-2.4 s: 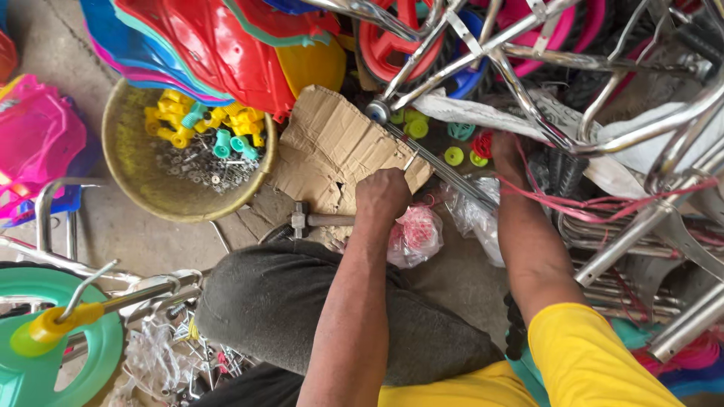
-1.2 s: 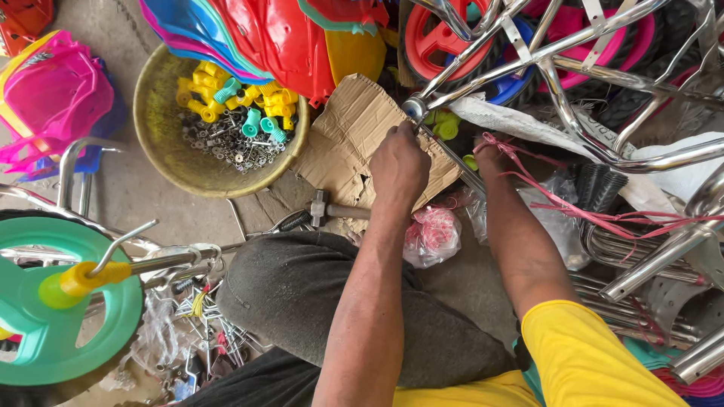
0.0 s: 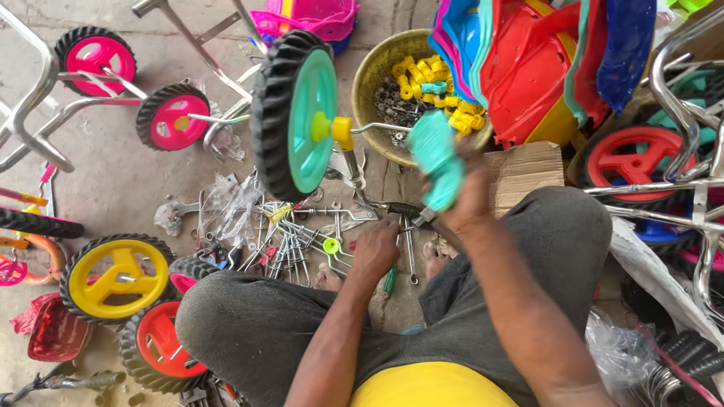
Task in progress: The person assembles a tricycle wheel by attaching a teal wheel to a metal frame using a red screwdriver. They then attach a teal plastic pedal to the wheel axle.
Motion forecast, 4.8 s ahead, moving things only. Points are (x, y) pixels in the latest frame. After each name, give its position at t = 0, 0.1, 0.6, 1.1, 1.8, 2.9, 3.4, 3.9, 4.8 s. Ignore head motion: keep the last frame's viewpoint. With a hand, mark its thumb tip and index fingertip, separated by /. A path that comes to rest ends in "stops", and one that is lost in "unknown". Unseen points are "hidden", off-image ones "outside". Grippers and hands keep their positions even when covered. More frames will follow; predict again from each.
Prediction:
chrome tricycle frame with teal front wheel: (303, 120) (303, 120) (303, 120) (303, 120) (307, 118) (294, 145) (285, 139) stops
teal plastic pedal: (431, 141) (399, 163) (383, 188) (398, 178) (437, 139) (405, 163) (397, 194) (390, 198) (390, 205)
teal plastic pedal: (445, 184) (417, 195) (426, 200) (436, 206) (453, 177) (445, 194) (441, 213) (374, 236) (264, 273)
left hand: (392, 242)/(396, 226) (384, 232)/(390, 227) (364, 183)/(377, 177) (401, 180)/(396, 165) (372, 163)/(340, 151) (358, 207)/(353, 205) (384, 198)/(393, 198) (382, 201)/(380, 194) (384, 204)/(383, 194)
right hand: (460, 142)/(433, 139) (412, 156)/(397, 153) (373, 213)/(377, 166) (416, 172)/(411, 162) (455, 132)/(455, 119) (423, 159)/(418, 144) (415, 179)/(411, 172) (410, 185)/(411, 193) (430, 171)/(423, 172)

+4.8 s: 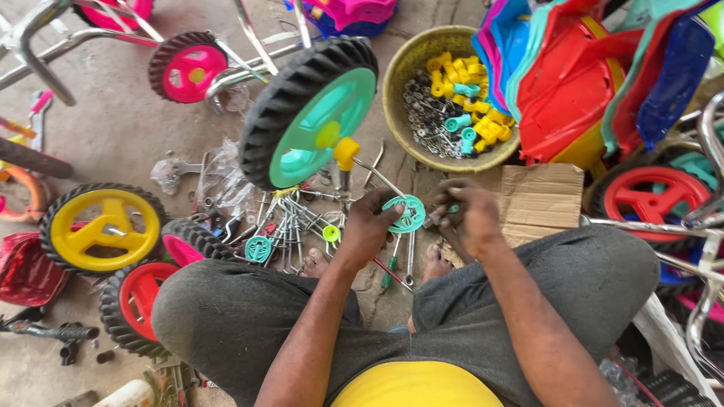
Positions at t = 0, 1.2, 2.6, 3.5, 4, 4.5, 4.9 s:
teal plastic pedal: (404, 213) (440, 207) (404, 193) (392, 196) stops
left hand: (400, 210)/(399, 199) (395, 184)/(395, 176) (394, 188)/(393, 185) (383, 189)/(386, 188) (384, 189)/(386, 188) (388, 194)/(385, 186) (401, 201)/(385, 187)
right hand: (454, 188)/(446, 188) (451, 211)/(445, 210) (467, 200)/(465, 186) (420, 195)/(414, 185) (412, 203)/(404, 194) stops

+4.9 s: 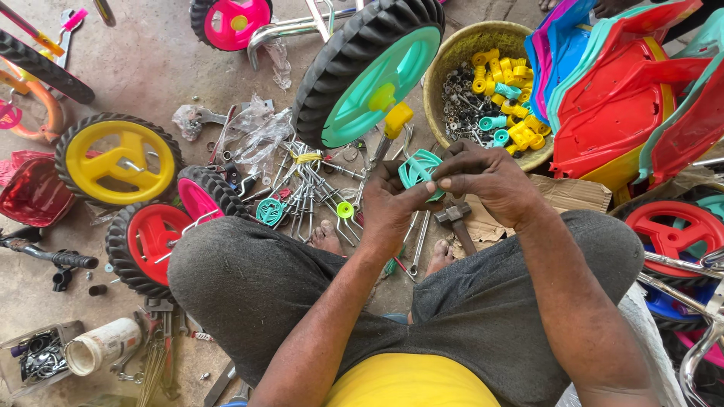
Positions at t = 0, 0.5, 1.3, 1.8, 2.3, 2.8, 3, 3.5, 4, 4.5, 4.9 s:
chrome tricycle frame with teal front wheel: (373, 79) (373, 79) (373, 79) (373, 79) (373, 79) (373, 79) (373, 79) (373, 79) (373, 79) (393, 96) (392, 89)
teal plastic pedal: (422, 174) (421, 173) (412, 175) (413, 174) (414, 177) (415, 181) (416, 178) (428, 178) (442, 172) stops
left hand: (431, 183)/(414, 165) (425, 182)/(413, 165) (427, 175)/(416, 167) (434, 179)/(421, 172) (428, 177)/(419, 170) (427, 178)/(417, 167) (424, 177)/(417, 170) (415, 174)/(418, 169) (225, 112)/(234, 109) (349, 65)/(361, 60) (361, 46)/(366, 69)
right hand: (442, 185)/(436, 174) (440, 179)/(435, 174) (435, 184)/(436, 176) (434, 186)/(436, 180) (433, 181)/(433, 179) (435, 178)/(435, 178) (431, 179)/(434, 178) (450, 157)/(439, 161) (421, 198)/(424, 177) (376, 175)/(397, 150) (385, 169)/(395, 155)

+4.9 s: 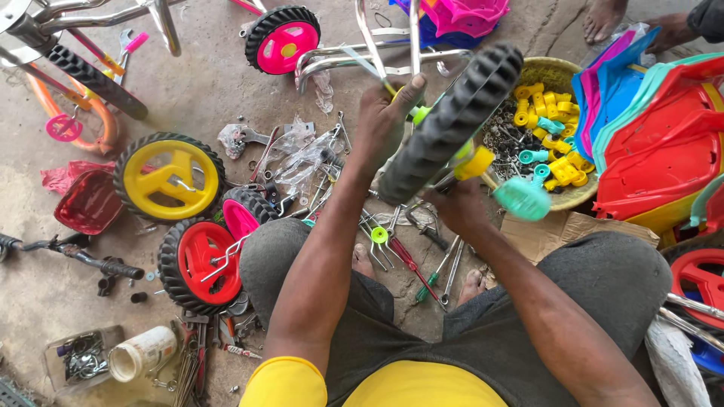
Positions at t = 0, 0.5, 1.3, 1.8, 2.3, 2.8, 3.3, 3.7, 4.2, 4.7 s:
chrome tricycle frame with teal front wheel: (452, 127) (444, 114) (460, 166) (478, 128) (481, 181) (533, 199) (507, 201) (496, 187) (492, 73) (487, 61)
left hand: (418, 82)/(419, 101) (405, 124)/(403, 147) (468, 209)/(446, 198) (478, 184)/(466, 166) (485, 244)/(475, 221) (521, 250)/(506, 230) (358, 165)/(351, 161) (373, 148)/(349, 139) (335, 125)/(316, 120) (353, 180)/(347, 179)
right hand: (426, 194)/(435, 181) (426, 147)/(426, 129) (490, 132)/(475, 124) (500, 154)/(495, 147) (543, 145)/(527, 143) (554, 208)/(615, 144) (538, 205)/(562, 159) (528, 194)/(547, 154) (512, 95)/(563, 63) (497, 117)/(539, 81)

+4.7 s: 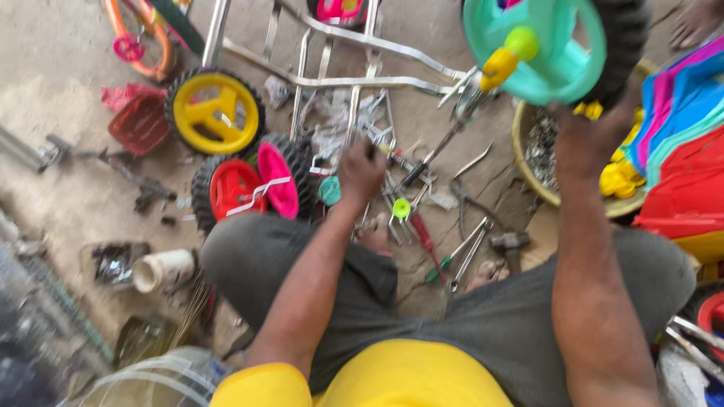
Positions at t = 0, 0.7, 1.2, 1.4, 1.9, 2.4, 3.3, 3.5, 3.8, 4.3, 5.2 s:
chrome tricycle frame with teal front wheel: (541, 40) (507, 49) (526, 35) stops
teal plastic pedal: (329, 190) (375, 191) (406, 192) (474, 171) (473, 185) (467, 182) (498, 215) (478, 185) (456, 175) (432, 161) (435, 163)
left hand: (379, 152)/(373, 151) (336, 199)/(333, 192) (401, 189)/(390, 176) (456, 170)/(449, 163) (467, 175)/(468, 158) (473, 194)/(463, 170) (486, 197)/(503, 198) (472, 194)/(474, 168) (461, 182)/(456, 161) (432, 156)/(428, 140) (439, 130)/(437, 135)
right hand: (542, 107)/(599, 71) (559, 129)/(584, 108) (530, 140)/(538, 129) (484, 174)/(477, 155) (484, 177)/(490, 155) (491, 176)/(494, 175) (615, 144)/(596, 154) (584, 155)/(577, 154) (482, 177)/(474, 169) (437, 175)/(431, 177) (435, 173)/(426, 177)

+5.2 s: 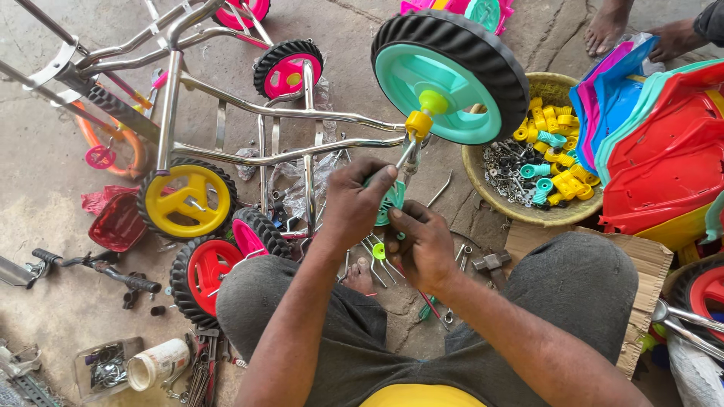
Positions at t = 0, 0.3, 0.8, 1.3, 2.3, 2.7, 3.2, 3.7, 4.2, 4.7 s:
teal plastic pedal: (390, 202) (406, 208) (398, 183) (407, 188) (415, 173) (416, 171) (416, 171) (415, 173) stops
left hand: (391, 170)/(392, 175) (411, 179)/(412, 165) (396, 142)/(407, 142) (399, 151)/(402, 138) (417, 201)/(414, 180) (414, 200)/(415, 184) (411, 198)/(416, 188) (420, 200)/(417, 188) stops
right hand: (396, 210)/(389, 215) (414, 218)/(409, 221) (409, 193)/(402, 197) (435, 260)/(429, 250) (421, 191)/(419, 182) stops

